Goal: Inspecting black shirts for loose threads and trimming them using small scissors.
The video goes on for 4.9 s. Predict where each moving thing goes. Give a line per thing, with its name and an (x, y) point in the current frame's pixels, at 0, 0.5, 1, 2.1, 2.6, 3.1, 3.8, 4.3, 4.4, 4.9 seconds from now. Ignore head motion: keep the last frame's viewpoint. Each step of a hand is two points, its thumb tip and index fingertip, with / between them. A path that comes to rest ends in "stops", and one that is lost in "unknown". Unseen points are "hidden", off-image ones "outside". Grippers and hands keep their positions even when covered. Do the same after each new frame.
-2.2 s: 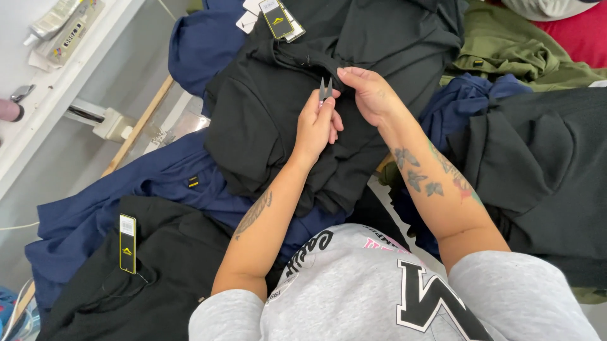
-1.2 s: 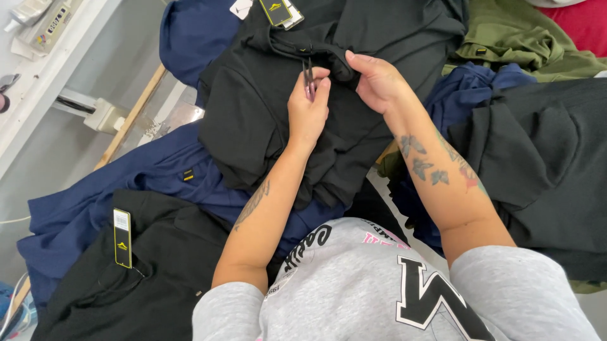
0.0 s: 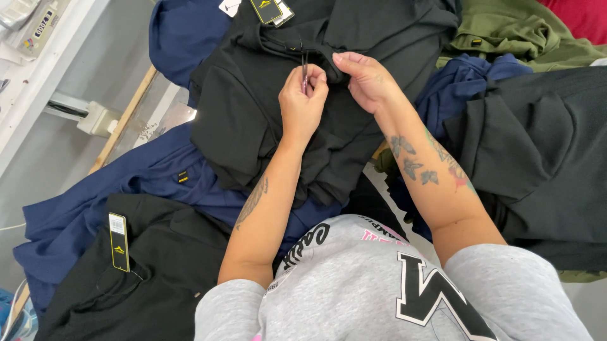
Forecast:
small thread scissors: (305, 73) (312, 76) (299, 72) (311, 75) (312, 77) (315, 81) (307, 78) (243, 38) (241, 39) (244, 48)
left hand: (320, 79)/(324, 80) (323, 78)/(327, 78) (313, 79)/(315, 80) (324, 78)/(324, 85) (327, 77)/(327, 78) (328, 84)/(332, 83) (320, 79)/(324, 78) (254, 51)/(255, 47) (250, 51)/(253, 49) (265, 53)/(266, 61)
right hand: (334, 57)/(334, 62) (329, 59)/(330, 64) (333, 55)/(336, 60) (337, 64)/(330, 56) (339, 63)/(353, 77) (340, 64)/(349, 76) (345, 63)/(337, 71) (368, 48)/(346, 42) (379, 37)/(356, 32) (386, 19)/(368, 13)

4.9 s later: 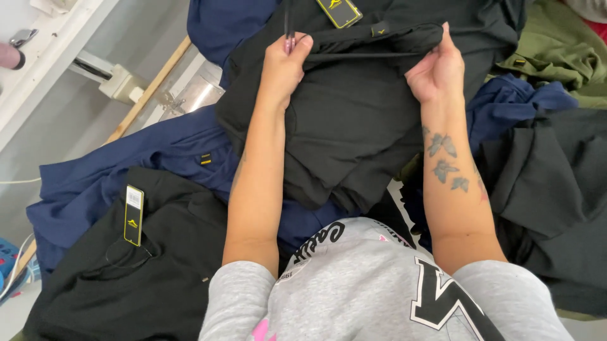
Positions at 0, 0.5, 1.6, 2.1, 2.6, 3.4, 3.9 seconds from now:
small thread scissors: (288, 30) (284, 31) hidden hidden hidden outside outside
black shirt with tag: (360, 81) (361, 81) hidden hidden hidden (130, 218) (130, 218)
black shirt with tag: hidden hidden hidden (324, 77) (324, 77) (374, 71) (372, 86)
left hand: (309, 39)/(308, 48) (304, 35)/(294, 51) unknown

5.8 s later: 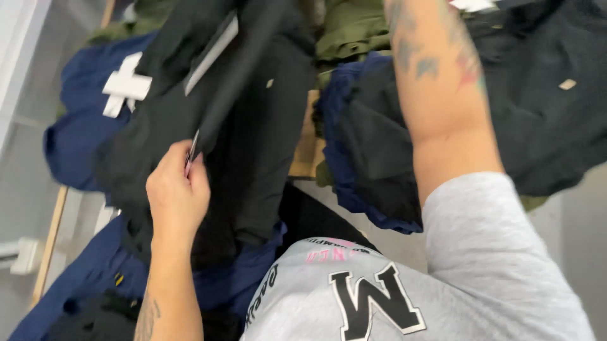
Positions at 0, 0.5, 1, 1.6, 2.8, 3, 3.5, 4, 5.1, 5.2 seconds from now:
small thread scissors: (192, 153) (442, 178) (95, 119) (164, 127) (216, 126) (215, 124) (215, 122) (211, 121) (218, 123) (218, 123)
black shirt with tag: (228, 109) (495, 114) (431, 127) stops
left hand: (203, 157)/(203, 150) (431, 178)/(440, 161) (113, 120)/(123, 116) (173, 130)/(167, 127) (223, 132)/(212, 119) (220, 129)/(211, 119) (218, 128)/(211, 119) (213, 127)/(210, 118) (218, 130)/(214, 118) (218, 130)/(215, 118)

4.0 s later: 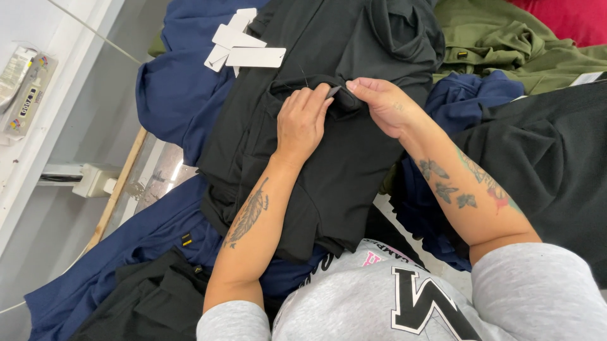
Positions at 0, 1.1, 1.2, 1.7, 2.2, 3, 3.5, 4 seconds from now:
small thread scissors: (331, 93) (337, 97) (337, 97) (337, 97) (333, 96) (314, 84) stops
left hand: (333, 100)/(330, 89) (336, 104)/(334, 90) (336, 104)/(335, 90) (336, 103)/(334, 90) (333, 103)/(329, 89) (315, 92)/(311, 77) stops

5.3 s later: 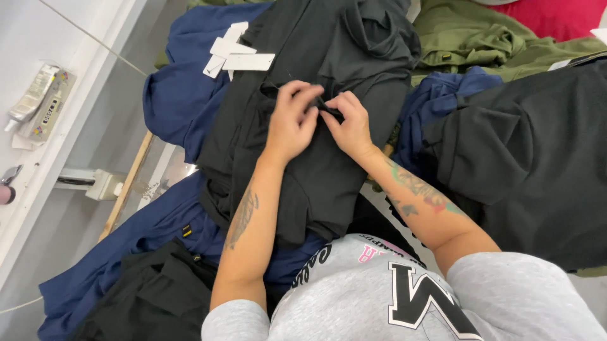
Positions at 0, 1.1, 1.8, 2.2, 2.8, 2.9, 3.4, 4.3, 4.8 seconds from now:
small thread scissors: (311, 104) (311, 121) (296, 112) (297, 112) (298, 112) (297, 111) (299, 110) (293, 108) (276, 99)
black shirt with tag: (318, 118) (318, 120) (318, 128) (318, 128) (318, 128) (317, 129) (318, 129) (317, 126) (314, 102)
left hand: (313, 107)/(317, 89) (312, 115)/(311, 120) (315, 117)/(315, 106) (314, 116)/(315, 108) (316, 117)/(315, 108) (316, 117)/(316, 108) (316, 119)/(314, 111) (311, 113)/(312, 97) (294, 99)/(285, 86)
right hand: (321, 111)/(325, 107) (339, 105)/(343, 118) (332, 101)/(329, 109) (320, 120)/(318, 113) (321, 120)/(318, 114) (320, 121)/(318, 114) (319, 124)/(317, 115) (324, 112)/(318, 112) (322, 107)/(319, 102)

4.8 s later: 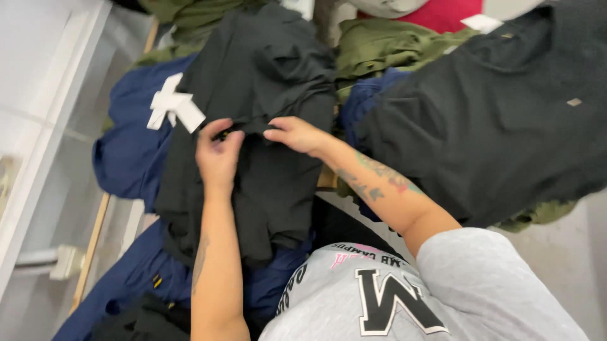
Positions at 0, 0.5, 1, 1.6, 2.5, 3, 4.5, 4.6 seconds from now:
small thread scissors: (220, 138) (157, 189) (167, 195) (149, 202) (157, 198) (158, 191) (158, 181) (158, 180)
black shirt with tag: (256, 133) (259, 131) (260, 131) (303, 109) (255, 110) stops
left hand: (237, 134)/(225, 125) (158, 168)/(161, 165) (144, 182)/(154, 174) (129, 187)/(133, 183) (163, 177)/(165, 175) (164, 171)/(167, 168) (166, 162)/(169, 158) (166, 162)/(170, 158)
right hand: (265, 135)/(262, 132) (274, 154)/(270, 154) (291, 136)/(281, 136) outside (248, 130)/(261, 120) (262, 120)/(269, 118) (255, 116)/(253, 120) (260, 115)/(256, 119)

